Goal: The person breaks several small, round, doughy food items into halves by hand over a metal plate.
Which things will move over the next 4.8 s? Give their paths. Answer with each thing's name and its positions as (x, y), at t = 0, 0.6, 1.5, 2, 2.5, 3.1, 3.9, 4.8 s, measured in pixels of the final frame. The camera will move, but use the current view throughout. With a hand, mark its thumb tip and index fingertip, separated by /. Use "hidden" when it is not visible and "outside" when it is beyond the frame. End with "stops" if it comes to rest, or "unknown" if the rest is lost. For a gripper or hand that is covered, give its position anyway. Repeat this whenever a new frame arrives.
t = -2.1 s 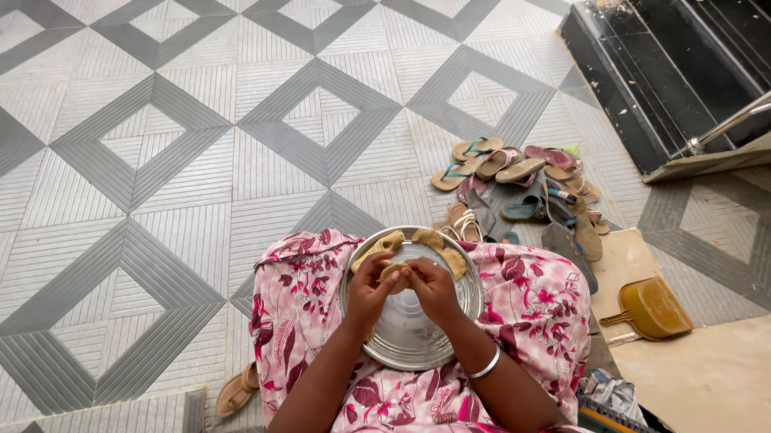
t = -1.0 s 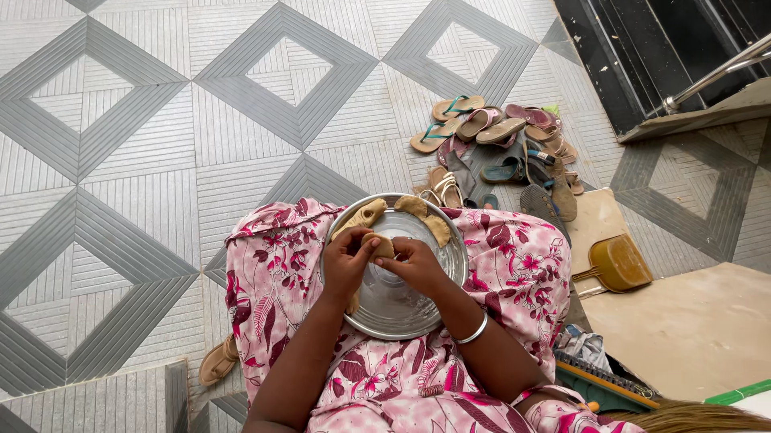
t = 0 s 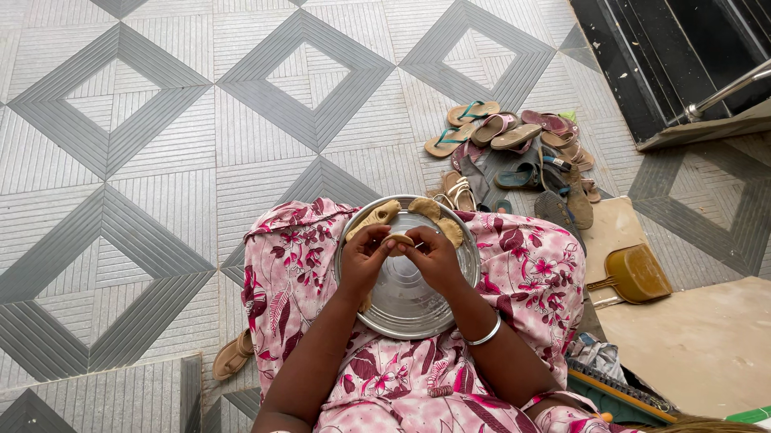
left hand: (393, 244)/(390, 230) (390, 241)/(390, 239) (392, 242)/(390, 237) (395, 244)/(394, 237) (386, 236)/(386, 232) (397, 244)/(392, 239) (390, 239)/(390, 237) (396, 247)/(394, 246)
right hand: (401, 247)/(402, 240) (401, 247)/(400, 244) (402, 242)/(400, 241) (398, 246)/(398, 241) (397, 244)/(392, 246) (408, 231)/(404, 230) (399, 241)/(394, 230) (401, 239)/(400, 232)

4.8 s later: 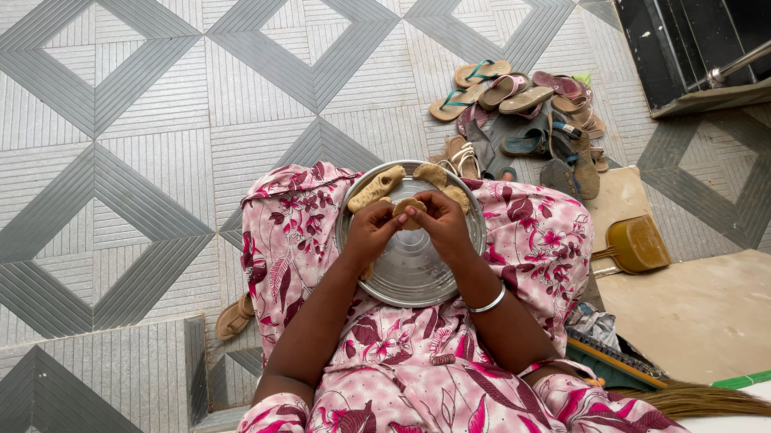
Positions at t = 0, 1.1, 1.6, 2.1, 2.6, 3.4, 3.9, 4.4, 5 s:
left hand: (404, 218)/(402, 217) (401, 212)/(399, 205) (392, 208)/(391, 205) (397, 212)/(401, 210) (390, 208)/(393, 210) (392, 207)/(394, 202) (394, 209)/(399, 207) stops
right hand: (410, 211)/(410, 203) (412, 205)/(401, 212) (398, 224)/(399, 212) (409, 212)/(408, 205) (404, 218)/(401, 209) (399, 218)/(399, 206) (402, 217)/(400, 216) stops

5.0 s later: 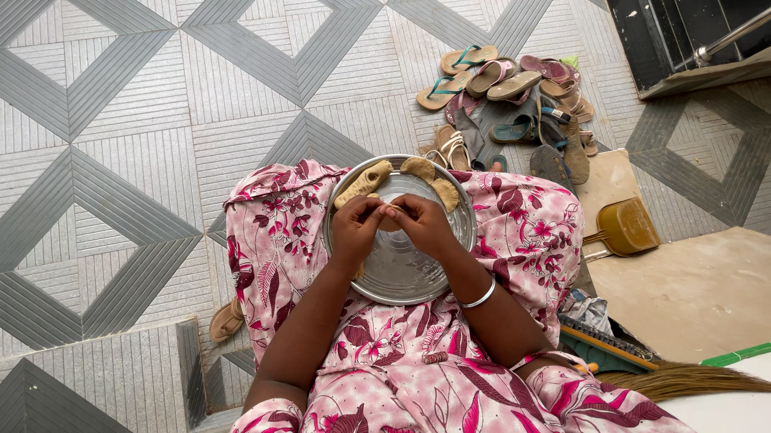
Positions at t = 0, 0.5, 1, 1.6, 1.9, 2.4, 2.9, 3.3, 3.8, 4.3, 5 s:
small round dough disc: (389, 218) (395, 211) (393, 210) (394, 212) (392, 203) (388, 200) (385, 209) (376, 204) (387, 206) (387, 212) (381, 207)
right hand: (391, 214)/(389, 211) (401, 202)/(397, 204) (399, 207)/(395, 204) (398, 204)/(394, 202) (413, 186)/(399, 189) (414, 186)/(399, 180) (398, 201)/(397, 186) (392, 206)/(386, 200) (390, 210)/(387, 200) (390, 212)/(386, 203) (389, 213)/(384, 206)

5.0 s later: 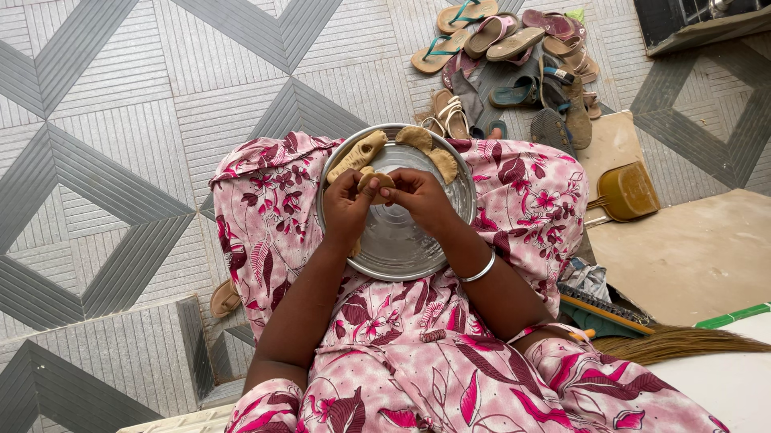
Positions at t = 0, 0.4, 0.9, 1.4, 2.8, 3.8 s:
left hand: (374, 180)/(371, 189) (381, 184)/(378, 178) (376, 183)/(373, 179) (385, 186)/(379, 178) (369, 177)/(371, 167) (380, 187)/(375, 172)
right hand: (384, 192)/(380, 184) (391, 183)/(387, 175) (385, 189)/(381, 180) (383, 193)/(390, 170) (380, 192)/(380, 202) (380, 197)/(379, 190)

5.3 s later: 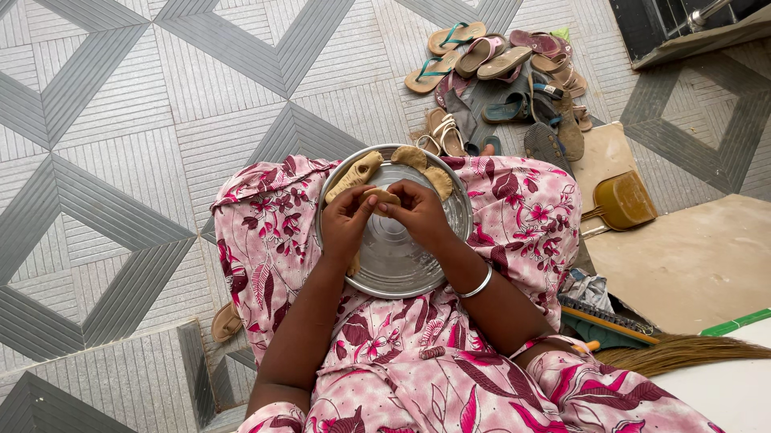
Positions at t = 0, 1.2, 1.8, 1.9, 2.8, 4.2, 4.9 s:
left hand: (373, 200)/(372, 187) (376, 203)/(375, 206) (380, 204)/(377, 199) (379, 204)/(376, 198) (378, 202)/(379, 203) (383, 207)/(380, 203) (394, 216)/(388, 208)

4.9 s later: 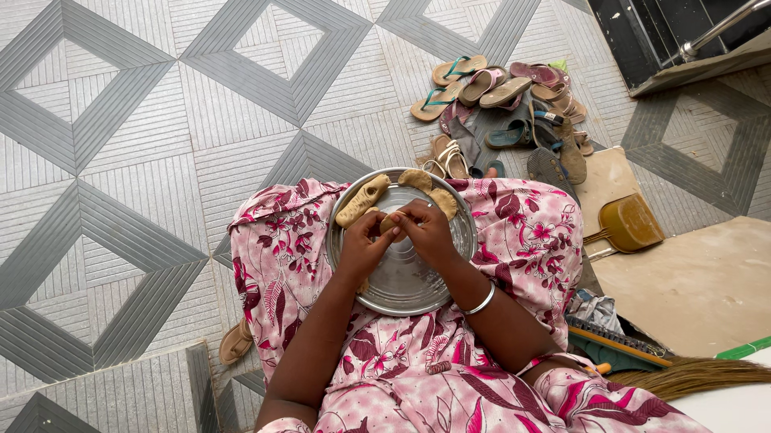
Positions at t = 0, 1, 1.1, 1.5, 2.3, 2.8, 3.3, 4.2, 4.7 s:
left hand: (399, 231)/(393, 224) (384, 223)/(386, 220) (384, 223)/(386, 217) (384, 221)/(382, 222) (385, 218)/(383, 211) stops

